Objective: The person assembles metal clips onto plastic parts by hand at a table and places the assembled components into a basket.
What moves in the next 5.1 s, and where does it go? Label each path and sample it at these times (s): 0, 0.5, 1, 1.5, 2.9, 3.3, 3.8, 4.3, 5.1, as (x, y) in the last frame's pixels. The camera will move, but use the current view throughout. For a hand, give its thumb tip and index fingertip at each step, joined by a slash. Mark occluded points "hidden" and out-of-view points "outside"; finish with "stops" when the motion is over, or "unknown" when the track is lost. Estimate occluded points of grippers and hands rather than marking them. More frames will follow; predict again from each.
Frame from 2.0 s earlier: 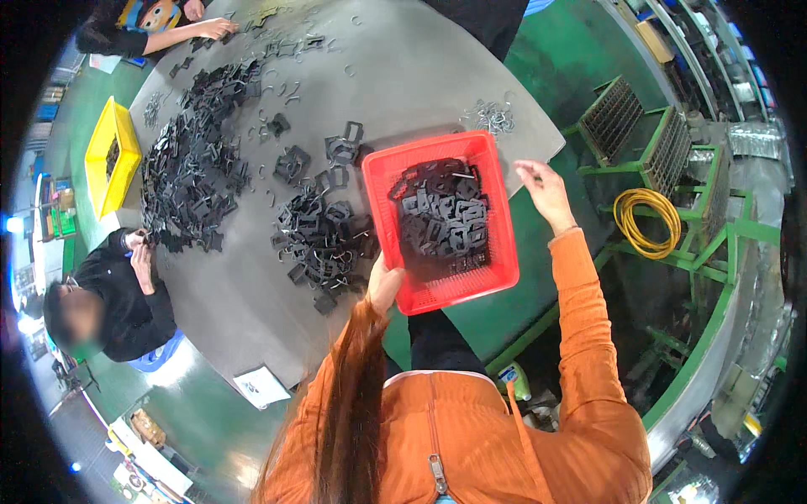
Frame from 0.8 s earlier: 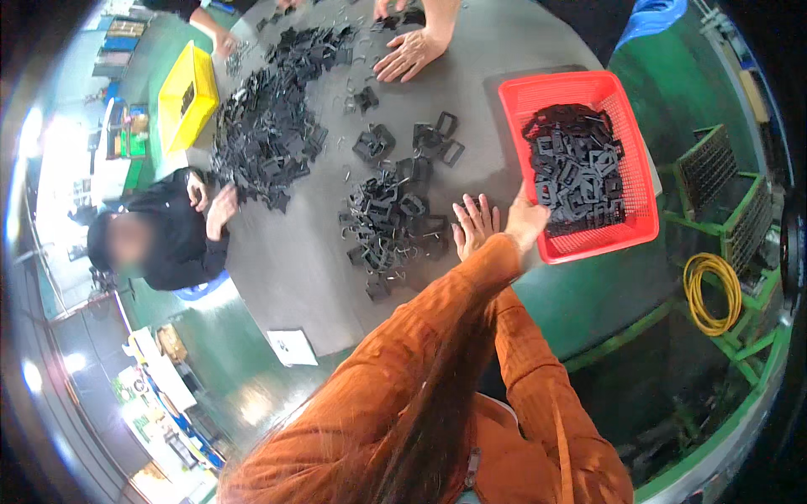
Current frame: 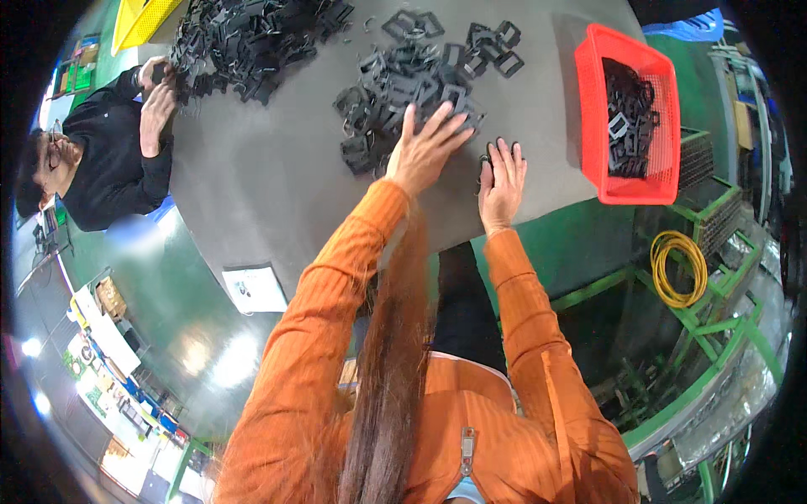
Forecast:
pile of black plastic buckles with metal clips: (406, 98) (422, 85) stops
black plastic buckle: hidden hidden hidden hidden (343, 98) (314, 134) (331, 180) (322, 182) (334, 172)
left hand: (444, 152)/(468, 132) (266, 241)/(259, 222) (297, 172)/(287, 155) (213, 311)/(219, 305) (367, 117)/(361, 106) (317, 143)/(311, 151) (309, 159)/(305, 177) (314, 167)/(304, 189) (333, 188)/(338, 179)
right hand: (484, 163)/(488, 146) (360, 222)/(368, 205) unknown

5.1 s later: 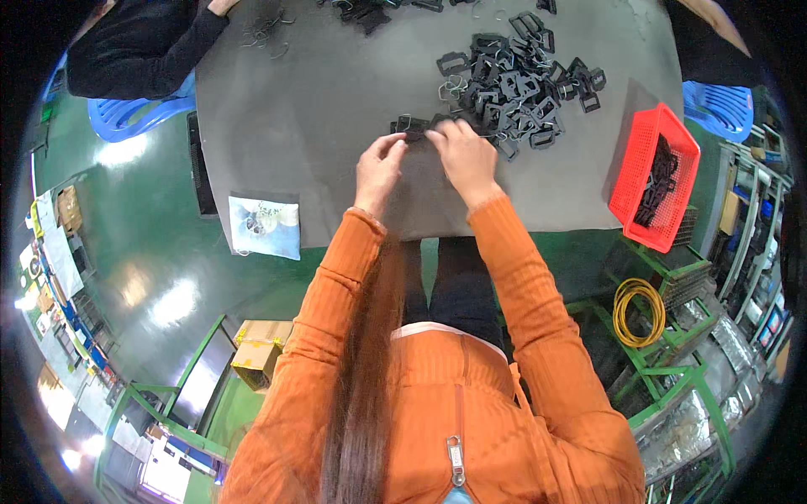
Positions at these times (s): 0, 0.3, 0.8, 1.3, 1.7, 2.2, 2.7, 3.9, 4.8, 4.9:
black plastic buckle: hidden (408, 111) (407, 86) (403, 110) (358, 105) stops
small stack of black plastic buckles: hidden hidden (404, 137) (341, 157) (376, 140) (379, 141) (477, 111) hidden hidden hidden
left hand: (401, 143)/(404, 136) (383, 157)/(381, 149) (399, 147)/(394, 121) (339, 145)/(347, 137) (363, 116)/(378, 117) (371, 120)/(383, 121) (487, 111)/(491, 106) (432, 132)/(423, 129) (456, 84)/(450, 82) (455, 82)/(447, 81)
right hand: (430, 135)/(445, 139) (405, 119)/(417, 118) (437, 133)/(448, 118) (395, 105)/(409, 84) (425, 83)/(433, 67) (453, 72)/(457, 70) (551, 110)/(534, 97) (489, 128)/(495, 114) (510, 140)/(514, 129) (514, 136)/(521, 124)

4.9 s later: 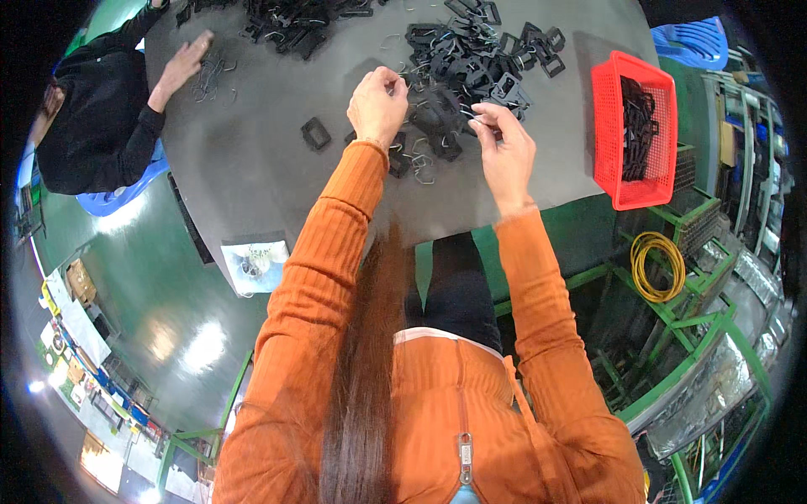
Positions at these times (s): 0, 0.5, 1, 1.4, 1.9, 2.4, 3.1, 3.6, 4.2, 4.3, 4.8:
handful of black plastic buckles: hidden hidden hidden hidden hidden hidden hidden (357, 153) (353, 160) (342, 164) (318, 134)
left hand: (405, 83)/(398, 83) (394, 61)/(386, 60) (331, 100)/(330, 97) (373, 130)/(372, 119) (354, 120)/(351, 115) (366, 120)/(369, 117) (435, 140)/(428, 125) (347, 143)/(353, 134) (351, 155)/(345, 151) (336, 159)/(337, 155) (322, 147)/(302, 126)
right hand: (477, 124)/(480, 110) (453, 142)/(452, 131) (406, 148)/(413, 147) (462, 109)/(463, 94) (465, 131)/(473, 125) (464, 154)/(471, 154) (495, 141)/(494, 147) (424, 144)/(440, 127) (396, 118)/(414, 102) (385, 122)/(402, 102) (341, 112)/(336, 93)

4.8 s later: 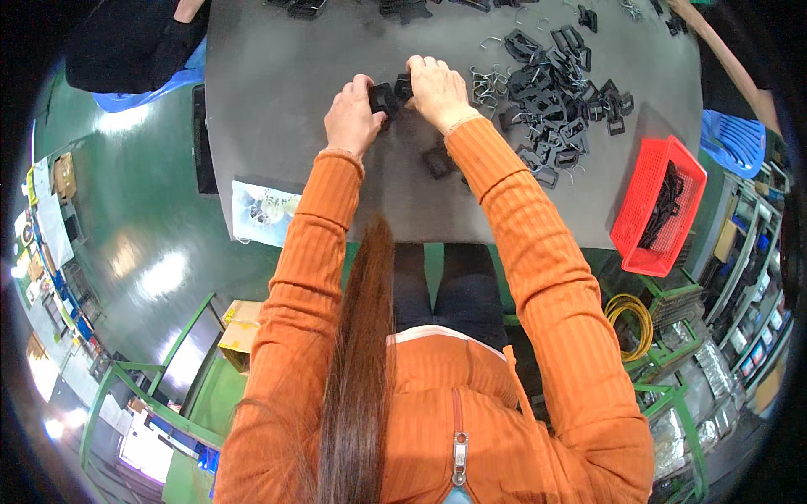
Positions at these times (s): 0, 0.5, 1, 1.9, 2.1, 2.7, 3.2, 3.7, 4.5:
handful of black plastic buckles: (382, 100) (564, 154) (661, 208) hidden hidden hidden hidden hidden hidden
stack of black plastic buckles: hidden hidden hidden hidden hidden (414, 147) (436, 171) (422, 181) (451, 150)
left hand: (381, 114)/(368, 85) (550, 158)/(551, 144) (596, 168)/(603, 152) (417, 119)/(418, 98) (450, 153)/(429, 127) (424, 150)/(422, 139) (430, 184)/(435, 158) (426, 187)/(420, 174) (434, 153)/(444, 134)
right hand: (412, 87)/(416, 67) (559, 154)/(572, 141) (652, 200)/(662, 193) (529, 136)/(527, 150) (539, 125)/(533, 136) (495, 144)/(516, 140) (465, 168)/(480, 152) (486, 115)/(501, 95) (489, 166)/(513, 151)

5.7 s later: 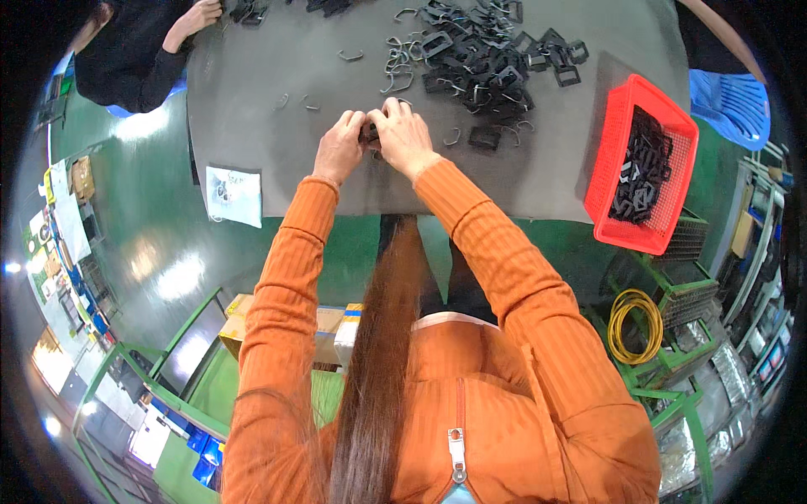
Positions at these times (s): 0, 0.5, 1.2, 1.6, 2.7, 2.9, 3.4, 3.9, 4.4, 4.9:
stack of black plastic buckles: (369, 130) (597, 163) hidden hidden hidden hidden hidden hidden hidden hidden
left hand: (364, 134)/(363, 125) (569, 152)/(564, 138) (460, 81)/(461, 71) (351, 75)/(347, 67) (403, 92)/(396, 90) (389, 85)/(382, 86) (378, 92)/(375, 103) (349, 94)/(342, 95) (358, 89)/(351, 86) (401, 117)/(399, 105)
right hand: (380, 134)/(378, 120) (597, 163)/(603, 163) (492, 85)/(501, 80) (431, 70)/(440, 70) (519, 114)/(526, 106) (486, 107)/(491, 101) (481, 90)/(485, 80) (465, 47)/(472, 45) (461, 93)/(480, 74) (465, 108)/(464, 106)

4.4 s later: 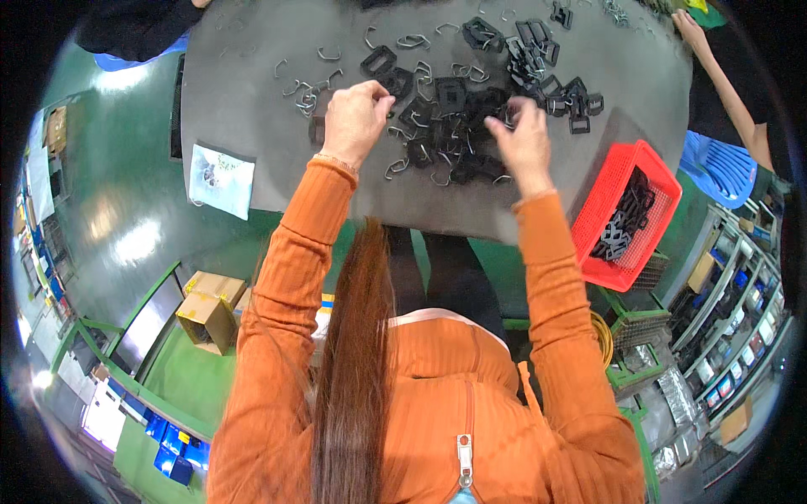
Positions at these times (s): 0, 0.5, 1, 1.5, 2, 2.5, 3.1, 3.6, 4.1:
bunch of black plastic buckles: hidden hidden hidden hidden hidden (444, 86) (407, 71) (402, 61) (382, 99)
left hand: (386, 95)/(378, 89) (418, 130)/(418, 118) (417, 121)/(422, 111) (395, 105)/(396, 90) (417, 134)/(411, 128) (392, 134)/(390, 128) (342, 116)/(336, 99) (373, 154)/(371, 139) (332, 134)/(306, 119)
right hand: (484, 122)/(505, 106) (489, 141)/(488, 138) (524, 146)/(520, 137) (534, 148)/(528, 133) (515, 148)/(510, 130) (440, 90)/(449, 75) (400, 84)/(406, 71) (398, 76)/(404, 52) (377, 110)/(388, 87)

